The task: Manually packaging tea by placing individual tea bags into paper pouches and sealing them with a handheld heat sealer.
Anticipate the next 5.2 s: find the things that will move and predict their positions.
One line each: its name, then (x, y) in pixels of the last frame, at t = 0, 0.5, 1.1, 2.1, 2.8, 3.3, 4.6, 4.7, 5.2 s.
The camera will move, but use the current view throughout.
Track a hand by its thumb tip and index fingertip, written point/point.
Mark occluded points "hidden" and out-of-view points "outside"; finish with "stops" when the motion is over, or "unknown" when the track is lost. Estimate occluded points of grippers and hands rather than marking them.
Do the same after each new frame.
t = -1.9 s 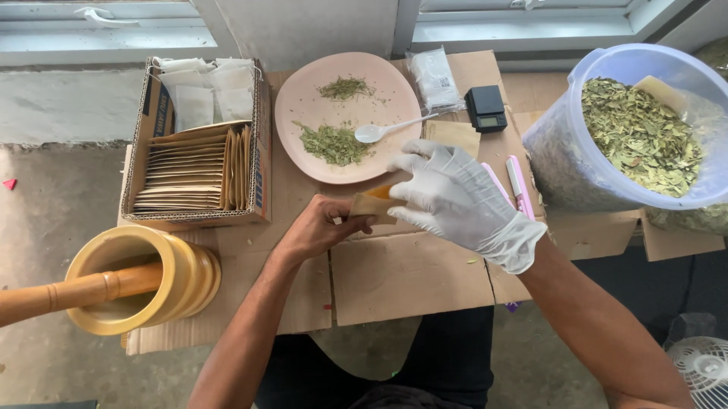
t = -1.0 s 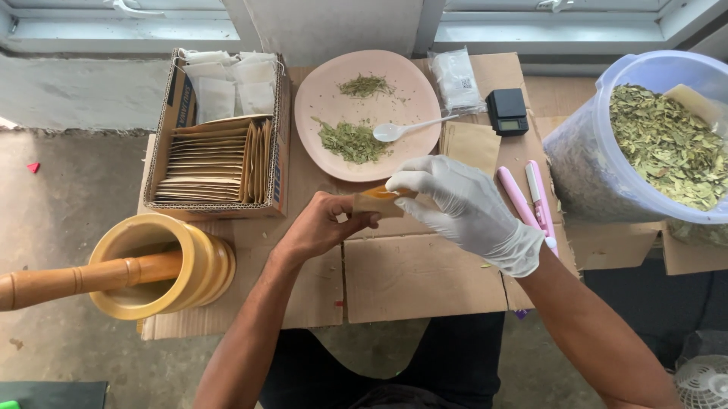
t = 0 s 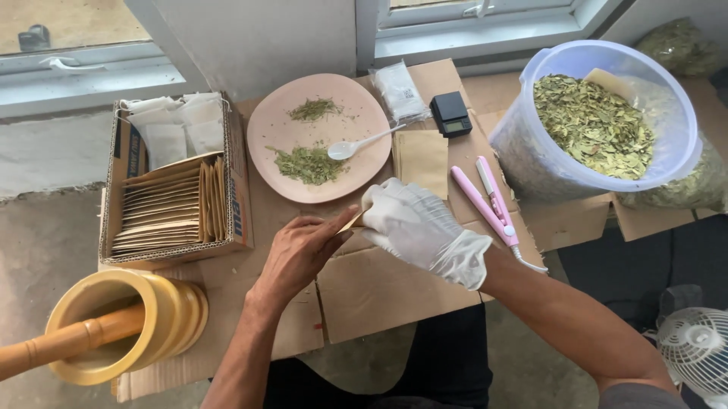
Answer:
left hand: (341, 237)/(353, 213) (343, 236)/(354, 205) (333, 235)/(351, 206) (347, 197)/(352, 196) (354, 199)/(350, 203) (356, 202)/(354, 201) (362, 263)/(368, 178) (388, 262)/(387, 183) (370, 243)/(353, 174)
right hand: (361, 232)/(369, 229) (371, 222)/(358, 219) (381, 233)/(369, 195) (373, 202)/(371, 197) (357, 200)/(361, 195) (369, 195)/(370, 192) (384, 211)/(377, 205) (376, 216)/(370, 214) (389, 237)/(380, 220)

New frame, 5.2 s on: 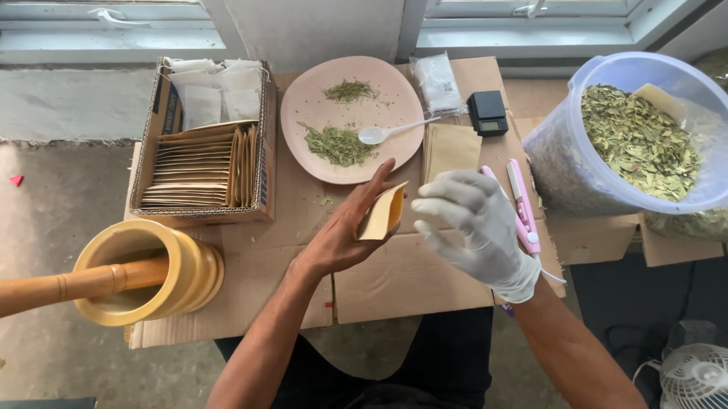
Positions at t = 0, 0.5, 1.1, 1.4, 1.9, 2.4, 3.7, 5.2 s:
brown kraft paper pouch: (383, 212) (376, 225) (366, 243) (374, 238) (375, 248) (378, 256) (395, 223) (395, 236)
left hand: (396, 230)/(390, 158) (403, 252)/(405, 193) (396, 277)/(414, 223) (396, 281)/(418, 227) (390, 290)/(423, 238) (396, 292)/(421, 248) (384, 213)/(382, 202) (388, 197)/(394, 191)
right hand: (419, 225)/(415, 207) (408, 233)/(401, 226) (394, 260)/(382, 244) (392, 250)/(393, 242) (392, 249)/(389, 239) (389, 265)/(396, 256) (402, 208)/(405, 203) (409, 205)/(409, 195)

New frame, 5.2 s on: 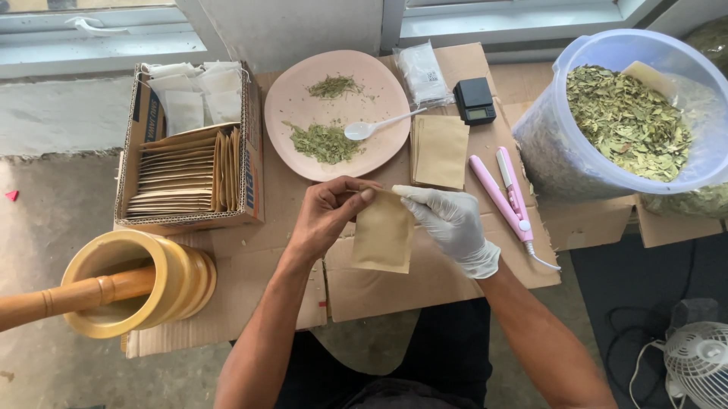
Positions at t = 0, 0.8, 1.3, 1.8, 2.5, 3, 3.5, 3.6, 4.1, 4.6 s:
brown kraft paper pouch: (383, 231) (401, 221) (394, 212) (402, 218) (406, 230) (407, 229) (409, 231) (409, 231) hidden hidden
pink handheld heat sealer: (505, 197) (505, 197) (503, 189) (466, 214) (438, 215) (437, 216) (429, 223) (429, 223) (425, 224) (424, 227)
left hand: (374, 192)/(381, 185) (390, 223)/(391, 201) (384, 211)/(388, 196) (392, 215)/(402, 204) (398, 226)/(404, 215) (401, 230)/(407, 212) (414, 232)/(411, 207) (412, 232)/(409, 209) (413, 235)/(410, 209) (413, 241)/(411, 212)
right hand: (395, 199)/(395, 189) (409, 197)/(413, 179) (483, 204)/(519, 176) (465, 235)/(448, 190) (431, 232)/(435, 200) (432, 230)/(434, 203) (425, 238)/(427, 211) (424, 238)/(426, 212) (423, 238)/(424, 212) (421, 240)/(427, 222)

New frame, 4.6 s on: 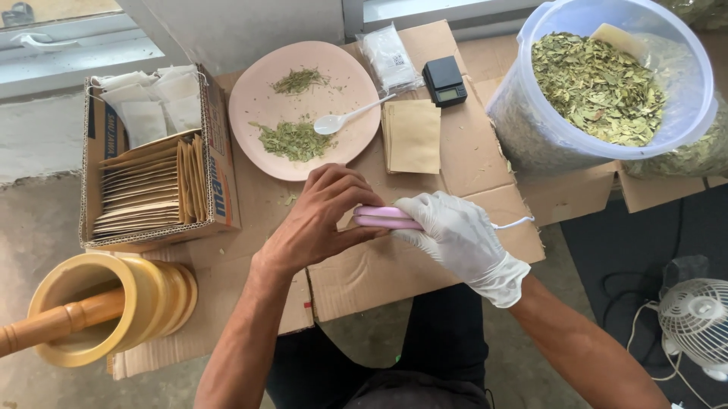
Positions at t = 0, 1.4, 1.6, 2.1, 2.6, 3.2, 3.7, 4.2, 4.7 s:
pink handheld heat sealer: (396, 218) (401, 220) (399, 222) (412, 204) (414, 193) (416, 204) (405, 197) (408, 193) (403, 191)
left hand: (385, 234)/(381, 204) (390, 234)/(383, 209) (386, 238)/(387, 213) (369, 222)/(373, 209) (357, 210)/(369, 206) (354, 209)/(367, 204) (357, 211)/(370, 203) (358, 211)/(371, 206) (349, 212)/(364, 203)
right hand: (396, 231)/(400, 212) (403, 230)/(405, 209) (403, 233)/(406, 214) (413, 219)/(415, 196) (419, 200)/(410, 203) (418, 200)/(416, 220) (408, 204)/(405, 199) (402, 204)/(409, 183) (404, 202)/(408, 182)

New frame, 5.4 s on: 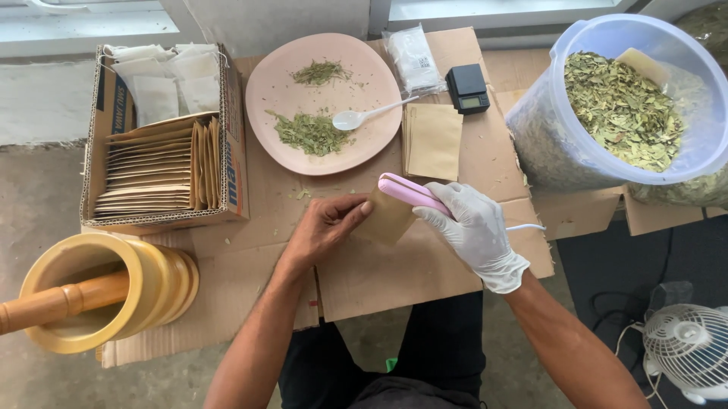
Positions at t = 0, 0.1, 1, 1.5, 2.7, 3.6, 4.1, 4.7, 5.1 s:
brown kraft paper pouch: (387, 216) (386, 215) (381, 218) (388, 218) (390, 215) (392, 217) (387, 212) (371, 195) (365, 186)
pink handheld heat sealer: (420, 198) (419, 197) (413, 194) (415, 196) (420, 204) (422, 204) (439, 195) (495, 169) (489, 169)
left hand: (367, 207)/(378, 197) (366, 205)/(378, 197) (367, 204)/(376, 197) (369, 210)/(376, 204) (371, 209)/(377, 202) (370, 211)/(379, 203) (368, 209)/(376, 202) (350, 193)/(351, 177) (343, 186)/(345, 169)
right hand: (419, 208)/(425, 189) (417, 209)/(424, 189) (413, 204)/(421, 181) (416, 206)/(423, 181) (421, 215)/(426, 195) (421, 219)/(425, 197) (427, 209)/(435, 175) (477, 183)/(507, 172) (476, 184)/(507, 172)

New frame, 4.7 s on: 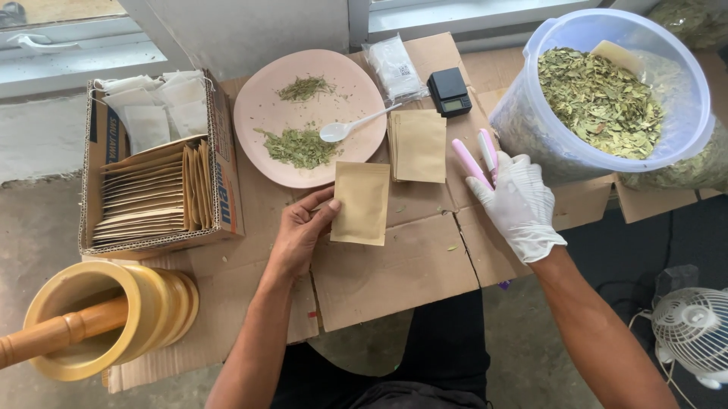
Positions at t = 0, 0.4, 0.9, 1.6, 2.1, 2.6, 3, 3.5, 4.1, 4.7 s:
brown kraft paper pouch: (361, 203) (354, 195) (330, 188) (331, 194) (355, 219) (319, 195) (124, 89) (160, 133) (177, 140) hidden
pink handheld heat sealer: (482, 168) (476, 169) (484, 188) stops
left hand: (340, 203)/(341, 187) (333, 196)/(334, 180) (303, 202)/(309, 189) (305, 213)/(310, 201) (331, 209)/(353, 191) (283, 187)/(299, 192) (66, 76)/(79, 69) (121, 126)/(136, 130) (163, 148)/(162, 130) (189, 142)/(208, 128)
right hand: (466, 183)/(495, 170) (465, 185)/(495, 171) (394, 192)/(389, 181) (363, 199)/(365, 194) (367, 201)/(371, 208) (358, 200)/(356, 177) (420, 194)/(416, 180) (428, 204)/(423, 192) (426, 209)/(422, 198) (419, 215)/(414, 205)

